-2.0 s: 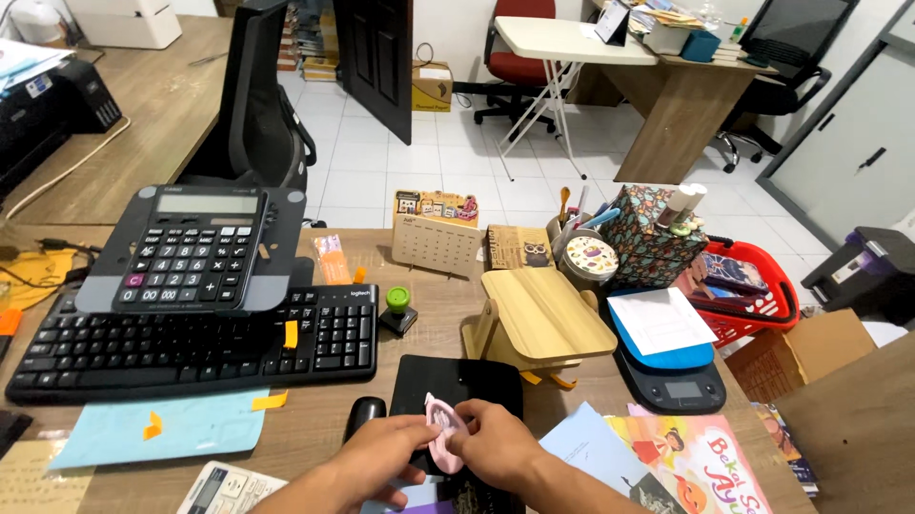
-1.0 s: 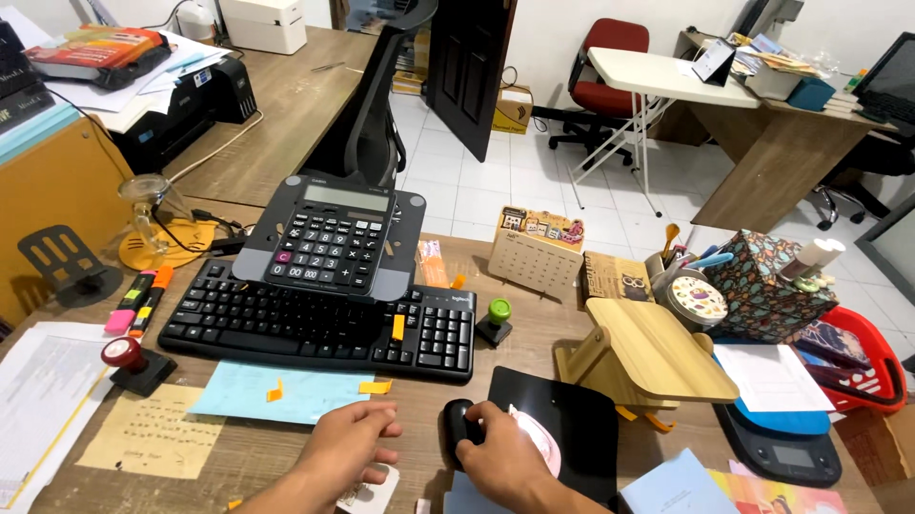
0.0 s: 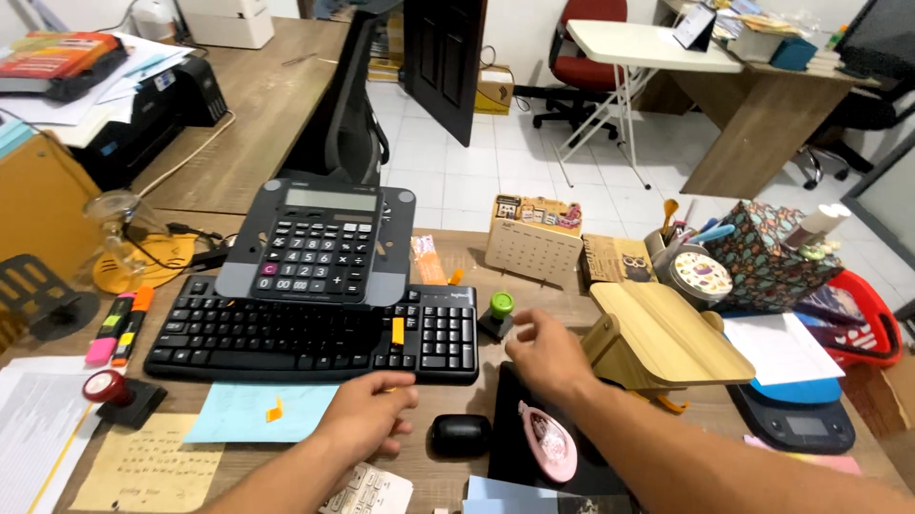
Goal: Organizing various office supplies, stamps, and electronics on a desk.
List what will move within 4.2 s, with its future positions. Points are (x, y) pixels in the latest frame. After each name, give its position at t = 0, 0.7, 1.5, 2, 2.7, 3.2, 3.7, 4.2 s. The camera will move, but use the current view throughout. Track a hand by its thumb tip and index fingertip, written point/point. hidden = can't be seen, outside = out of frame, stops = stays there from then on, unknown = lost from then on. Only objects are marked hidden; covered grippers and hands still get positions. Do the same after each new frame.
green-handled stamp: (497, 316) (503, 299) (538, 294) (670, 251) (772, 306) (761, 306) (767, 319) (821, 258)
left hand: (412, 397)/(412, 386) (489, 294)/(484, 282) (540, 308)/(519, 287) (690, 273)/(660, 247) (776, 312)/(746, 304) (773, 316)/(737, 308) (789, 332)/(746, 322) (829, 294)/(793, 267)
right hand: (512, 344)/(519, 319) (505, 308)/(515, 287) (547, 281)/(541, 292) (703, 226)/(686, 240) (819, 292)/(783, 284) (808, 289)/(778, 289) (819, 301)/(786, 297) (871, 248)/(836, 238)

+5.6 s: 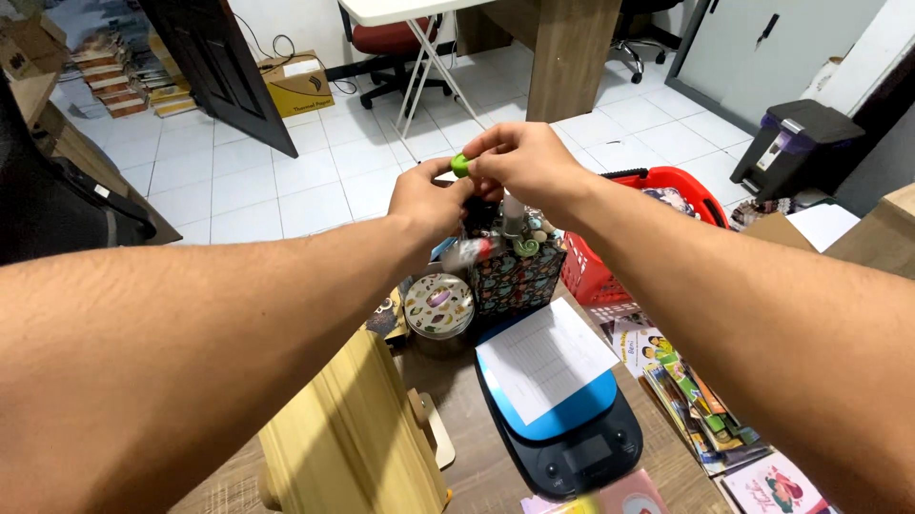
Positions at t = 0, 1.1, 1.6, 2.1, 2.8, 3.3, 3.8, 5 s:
green-handled stamp: (465, 183) (485, 194) (481, 195) (486, 190) (490, 183) stops
left hand: (471, 182)/(464, 165) (409, 257)/(405, 257) (346, 235)/(347, 235) (496, 220)/(477, 193) (485, 212)/(479, 177) (484, 225)/(446, 189) (489, 240)/(483, 240) (433, 237)/(438, 244)
right hand: (472, 162)/(467, 156) (490, 190)/(493, 169) (493, 168)/(493, 160) (498, 164)/(492, 165) (513, 158)/(505, 168) (572, 192)/(565, 200) (569, 236)/(554, 246) (581, 261)/(568, 271)

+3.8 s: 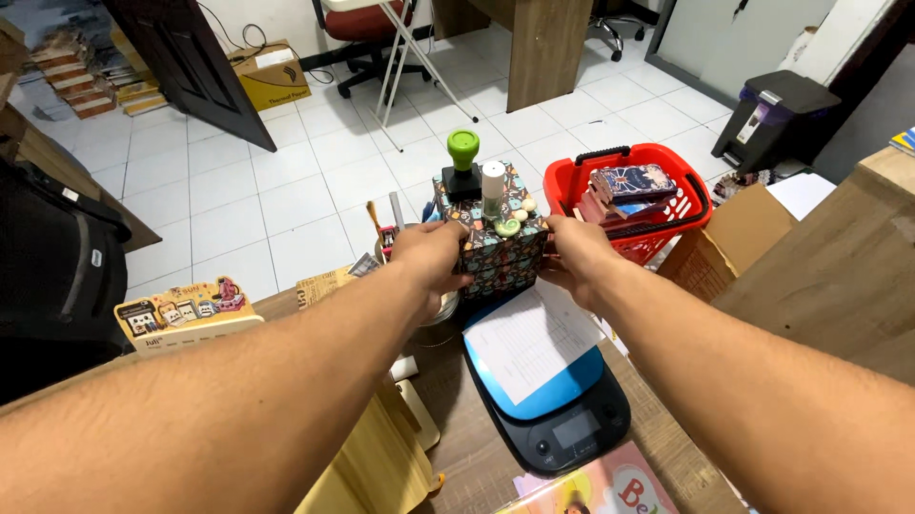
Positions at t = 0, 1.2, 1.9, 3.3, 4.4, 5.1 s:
small white-capped bottle: (403, 368) (403, 368) (388, 386) (456, 210) (471, 195) (478, 200)
left hand: (462, 228)/(457, 229) (402, 228)/(408, 235) (377, 366)/(381, 359) (469, 230)/(456, 212) (468, 224)/(461, 202) (469, 247)/(441, 225)
right hand: (545, 220)/(531, 231) (558, 245)/(546, 256) (400, 387)/(400, 365) (478, 217)/(482, 182) (491, 219)/(493, 195) (532, 238)/(536, 206)

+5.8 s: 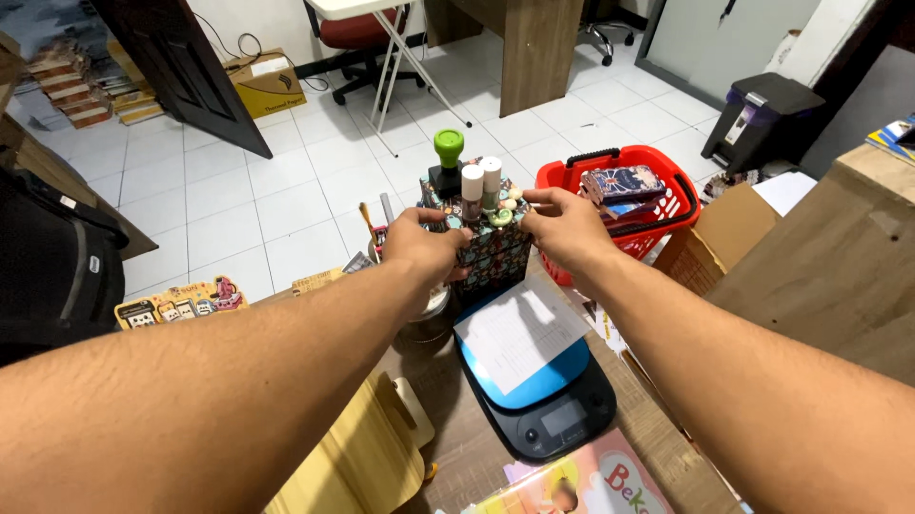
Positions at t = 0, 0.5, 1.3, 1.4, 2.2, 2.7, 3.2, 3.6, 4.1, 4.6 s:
left hand: (467, 236)/(444, 224) (460, 248)/(440, 230) (371, 268)/(370, 254) (324, 283)/(327, 268) outside outside outside outside outside outside
right hand: (522, 223)/(525, 198) (528, 225)/(537, 197) (402, 260)/(407, 245) (357, 271)/(365, 254) outside outside outside outside outside outside

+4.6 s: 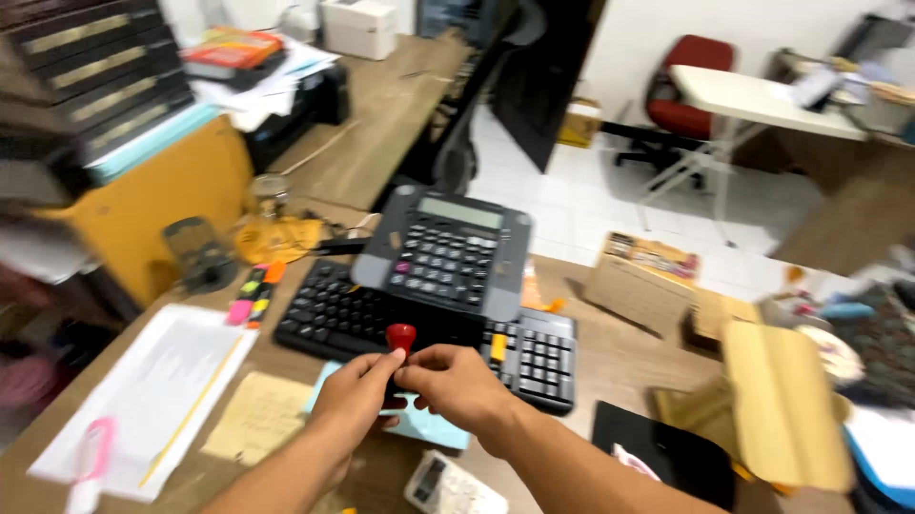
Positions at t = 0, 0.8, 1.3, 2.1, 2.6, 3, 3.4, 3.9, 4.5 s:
red-handled stamp: (400, 350) (611, 355) (650, 330) (608, 341) (750, 349) outside outside outside outside
left hand: (397, 353)/(407, 371) (620, 316)/(618, 323) (653, 286)/(644, 293) (596, 276)/(605, 302) (762, 305)/(773, 319) outside outside outside outside
right hand: (401, 371)/(403, 377) (636, 378)/(617, 365) (663, 347)/(641, 330) (595, 366)/(620, 334) (734, 385)/(767, 343) outside outside outside outside

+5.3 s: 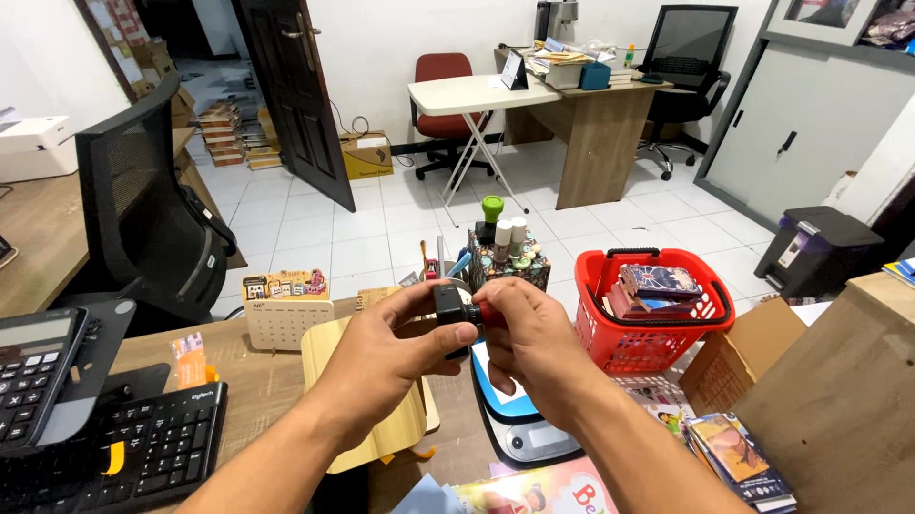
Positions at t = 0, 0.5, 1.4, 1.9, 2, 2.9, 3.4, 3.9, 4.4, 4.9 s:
red-handled stamp: (466, 313) (478, 310) (577, 256) (566, 257) (562, 258) (528, 257) (504, 267) (515, 281) (527, 284) (519, 264)
black stamp cover: (446, 317) (459, 314) (470, 273) (487, 262) (488, 261) (479, 263) (478, 269) (495, 279) (499, 278) (501, 274)
left hand: (470, 328)/(454, 291) (481, 323)/(467, 291) (489, 285)/(476, 244) (511, 277)/(496, 238) (515, 275)/(499, 237) (509, 281)/(494, 242) (500, 283)/(483, 246) (518, 294)/(503, 259) (524, 267)/(532, 267) (501, 250)/(523, 277)
right hand: (494, 290)/(480, 306) (509, 281)/(492, 296) (587, 236)/(586, 263) (583, 232)/(578, 270) (577, 236)/(559, 264) (558, 228)/(557, 270) (538, 230)/(516, 256) (548, 243)/(528, 271) (552, 259)/(541, 285) (540, 235)/(516, 249)

